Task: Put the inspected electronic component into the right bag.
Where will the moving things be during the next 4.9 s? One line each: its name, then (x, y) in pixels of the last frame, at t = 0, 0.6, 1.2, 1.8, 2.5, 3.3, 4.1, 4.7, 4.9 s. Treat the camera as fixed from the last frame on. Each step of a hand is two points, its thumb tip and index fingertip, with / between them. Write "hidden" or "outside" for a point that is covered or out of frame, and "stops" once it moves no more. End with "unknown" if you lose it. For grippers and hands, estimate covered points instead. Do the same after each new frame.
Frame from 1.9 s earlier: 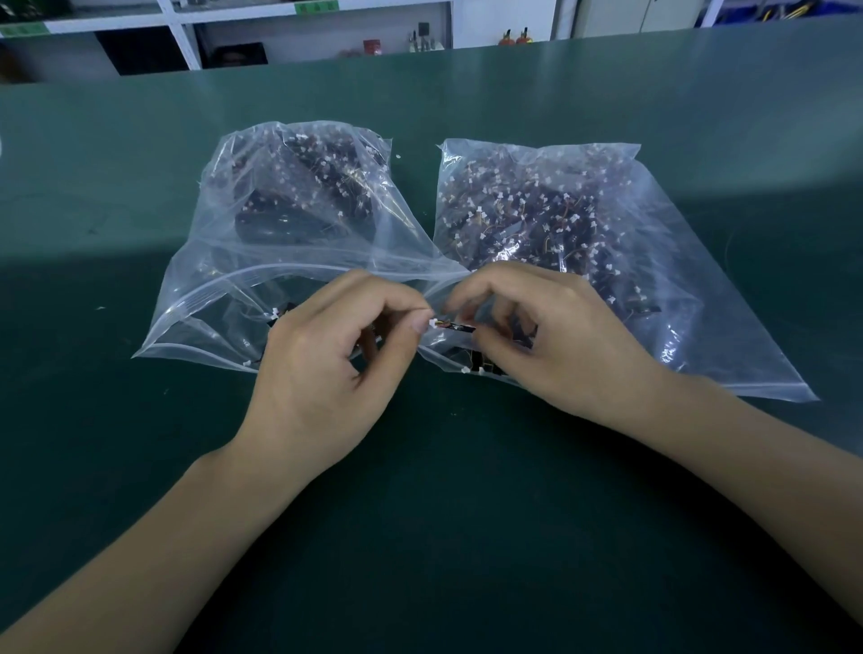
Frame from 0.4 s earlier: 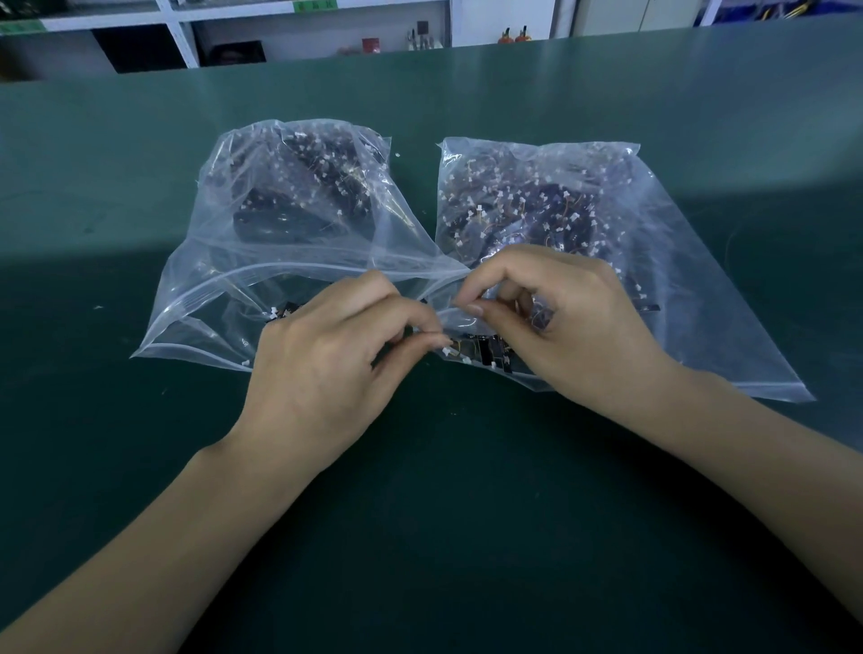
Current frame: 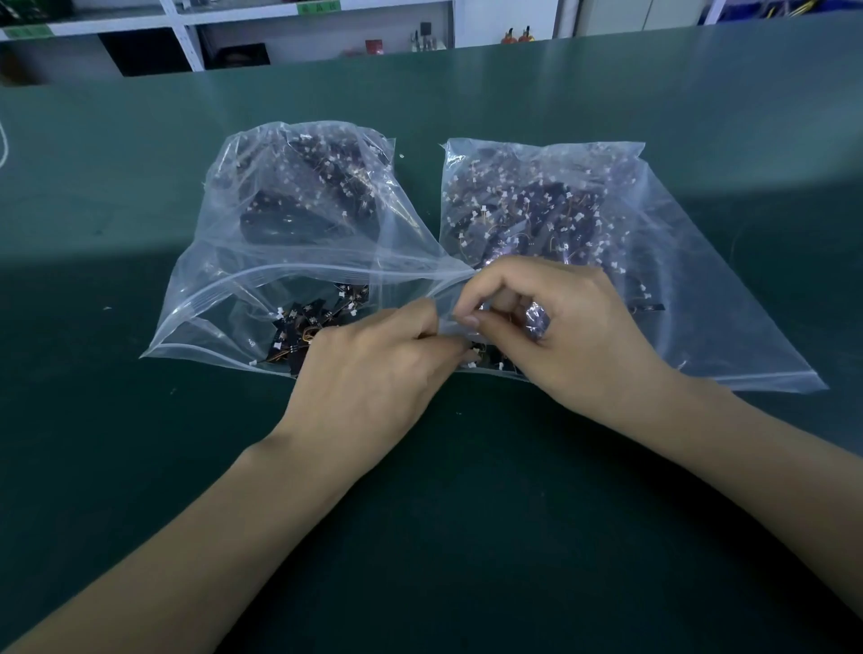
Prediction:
small black circuit board with wired connector: hidden hidden (350, 303) (426, 293) (437, 313) (442, 323) (439, 304) (467, 330) hidden
left hand: (456, 349)/(444, 359) (359, 320)/(343, 293) (354, 310)/(362, 287) (399, 294)/(389, 294) (430, 316)/(419, 290) (422, 323)/(420, 342) (415, 306)/(419, 312) (421, 321)/(426, 309) (414, 317)/(415, 330)
right hand: (471, 315)/(467, 316) (471, 341)/(459, 342) (470, 337)/(457, 333) (472, 297)/(460, 315) (459, 310)/(459, 326) (457, 326)/(457, 335) (490, 339)/(459, 297) (484, 308)/(474, 278) (482, 305)/(472, 279)

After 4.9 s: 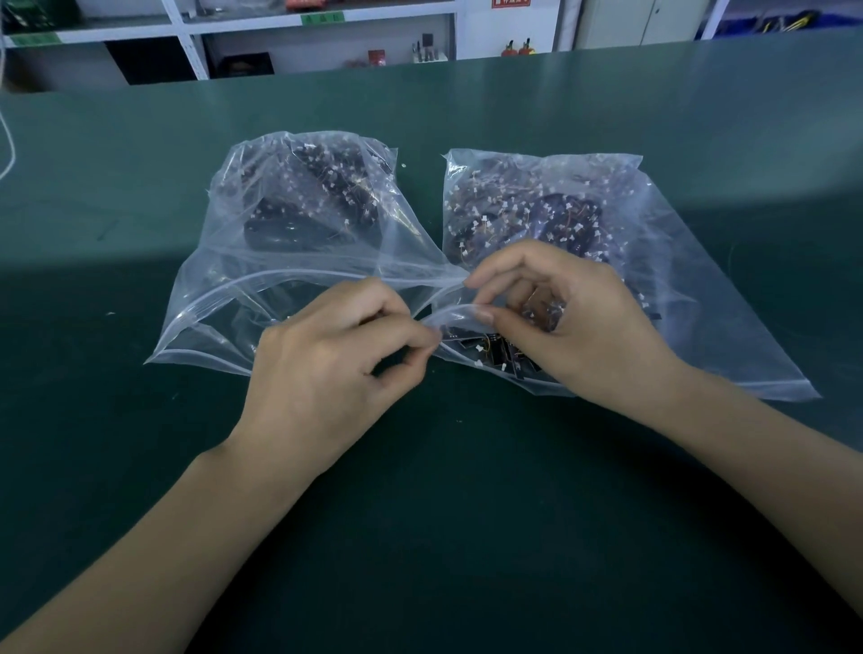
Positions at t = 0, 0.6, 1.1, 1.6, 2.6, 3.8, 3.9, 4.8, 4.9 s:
small black circuit board with wired connector: hidden hidden hidden (376, 305) (462, 319) (448, 315) (448, 320) (434, 292) (442, 307)
left hand: (415, 325)/(416, 338) (445, 358)/(427, 374) (379, 323)/(347, 325) (381, 299)/(378, 309) (449, 342)/(450, 302) (428, 325)/(425, 326) (428, 328)/(425, 329) (397, 296)/(407, 290) (400, 298)/(412, 293)
right hand: (483, 314)/(474, 288) (488, 343)/(461, 322) (475, 350)/(460, 330) (470, 330)/(462, 321) (459, 334)/(468, 338) (459, 328)/(468, 323) (459, 332)/(468, 327) (490, 340)/(462, 308) (493, 331)/(474, 305)

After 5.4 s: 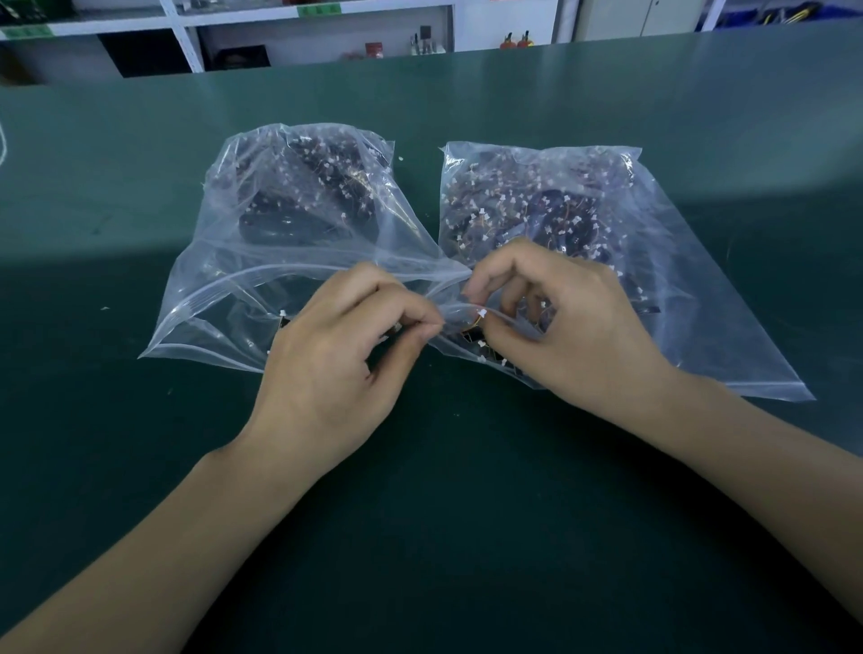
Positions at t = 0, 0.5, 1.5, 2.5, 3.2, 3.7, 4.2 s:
small black circuit board with wired connector: hidden hidden hidden (356, 320) (377, 304) (456, 312) (449, 306)
left hand: (420, 322)/(425, 323) (430, 338)/(446, 348) (343, 297)/(323, 322) (366, 338)/(357, 318) (390, 294)/(377, 299) (426, 318)/(444, 293) (423, 313)/(415, 313)
right hand: (488, 320)/(474, 299) (485, 312)/(471, 292) (490, 320)/(469, 318) (466, 355)/(453, 336) (452, 335)/(450, 305) (462, 317)/(464, 310) (461, 312)/(461, 301)

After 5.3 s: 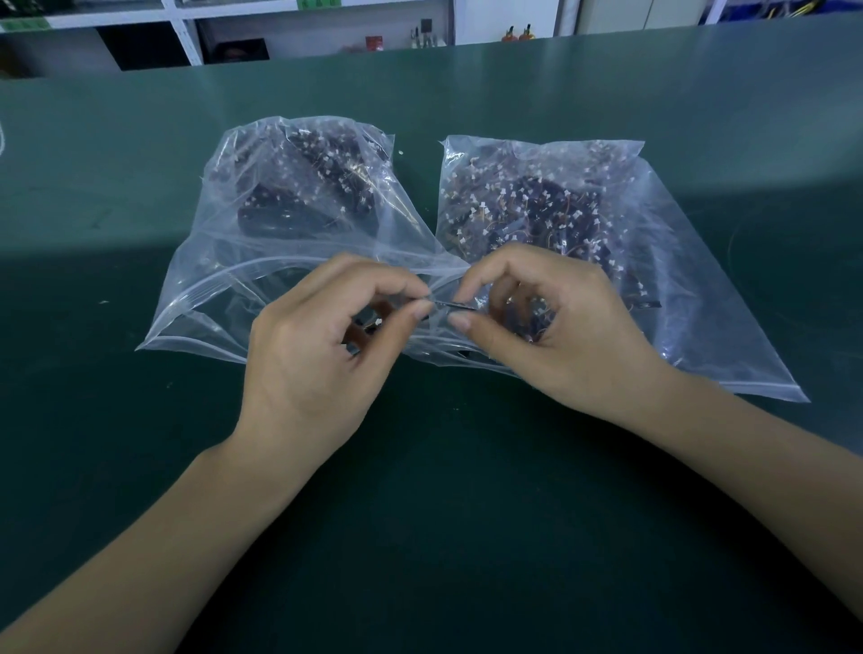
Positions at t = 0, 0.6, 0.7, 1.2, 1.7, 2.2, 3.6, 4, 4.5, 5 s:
small black circuit board with wired connector: (449, 305) (463, 334) hidden hidden hidden hidden hidden hidden hidden hidden
small black circuit board with wired connector: hidden hidden hidden hidden hidden (381, 314) (446, 311) stops
left hand: (414, 301)/(414, 299) (420, 319)/(429, 320) (426, 320)/(432, 321) (435, 343)/(441, 351) (372, 316)/(320, 327) (367, 323)/(347, 326) (409, 307)/(412, 332) (413, 309)/(421, 325) (413, 313)/(416, 331) (414, 318)/(418, 335)
right hand: (457, 319)/(465, 303) (497, 321)/(489, 306) (495, 322)/(487, 311) (494, 322)/(485, 318) (493, 320)/(481, 317) (492, 320)/(481, 318) (465, 313)/(465, 315) (468, 310)/(468, 314) (468, 308)/(468, 314) (464, 311)/(461, 313)

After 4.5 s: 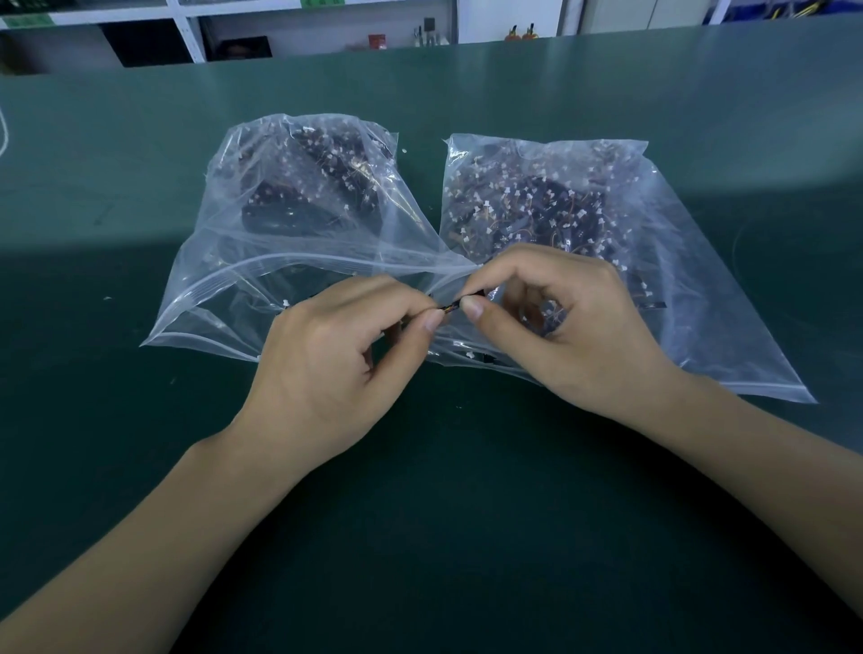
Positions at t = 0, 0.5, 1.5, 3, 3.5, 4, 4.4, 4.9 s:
small black circuit board with wired connector: (456, 305) (455, 309) (453, 311) (468, 332) hidden hidden hidden hidden
small black circuit board with wired connector: hidden hidden hidden hidden hidden (394, 307) (389, 308) (459, 308)
left hand: (418, 311)/(420, 329) (418, 316)/(422, 333) (423, 320)/(427, 335) (440, 315)/(437, 328) (463, 349)/(406, 346) (400, 321)/(372, 306) (367, 307)/(362, 320) (429, 310)/(404, 337)
right hand: (472, 306)/(472, 312) (468, 309)/(465, 311) (468, 311)/(465, 315) (486, 312)/(469, 311) (478, 312)/(462, 297) (476, 319)/(462, 302) (477, 319)/(464, 305) (474, 315)/(468, 298)

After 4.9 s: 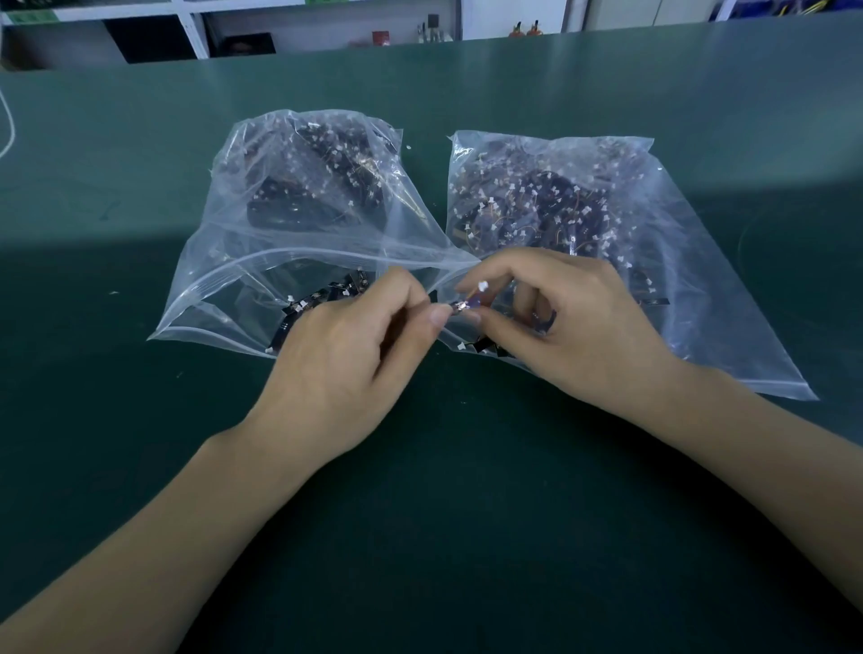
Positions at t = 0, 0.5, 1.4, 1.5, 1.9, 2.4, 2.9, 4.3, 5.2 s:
small black circuit board with wired connector: (462, 303) (469, 300) (469, 305) (468, 307) (466, 310) (465, 312) (463, 310) (466, 336) hidden
left hand: (433, 305)/(408, 332) (438, 312)/(425, 331) (430, 306)/(415, 333) (431, 310)/(415, 333) (431, 310)/(415, 335) (437, 315)/(424, 335) (430, 320)/(420, 339) (427, 324)/(442, 312) (359, 299)/(328, 322)
right hand: (478, 310)/(472, 294) (481, 302)/(468, 295) (476, 316)/(471, 314) (476, 317)/(471, 318) (477, 319)/(473, 318) (476, 321)/(470, 316) (472, 317)/(469, 318) (494, 300)/(478, 286) (478, 322)/(466, 310)

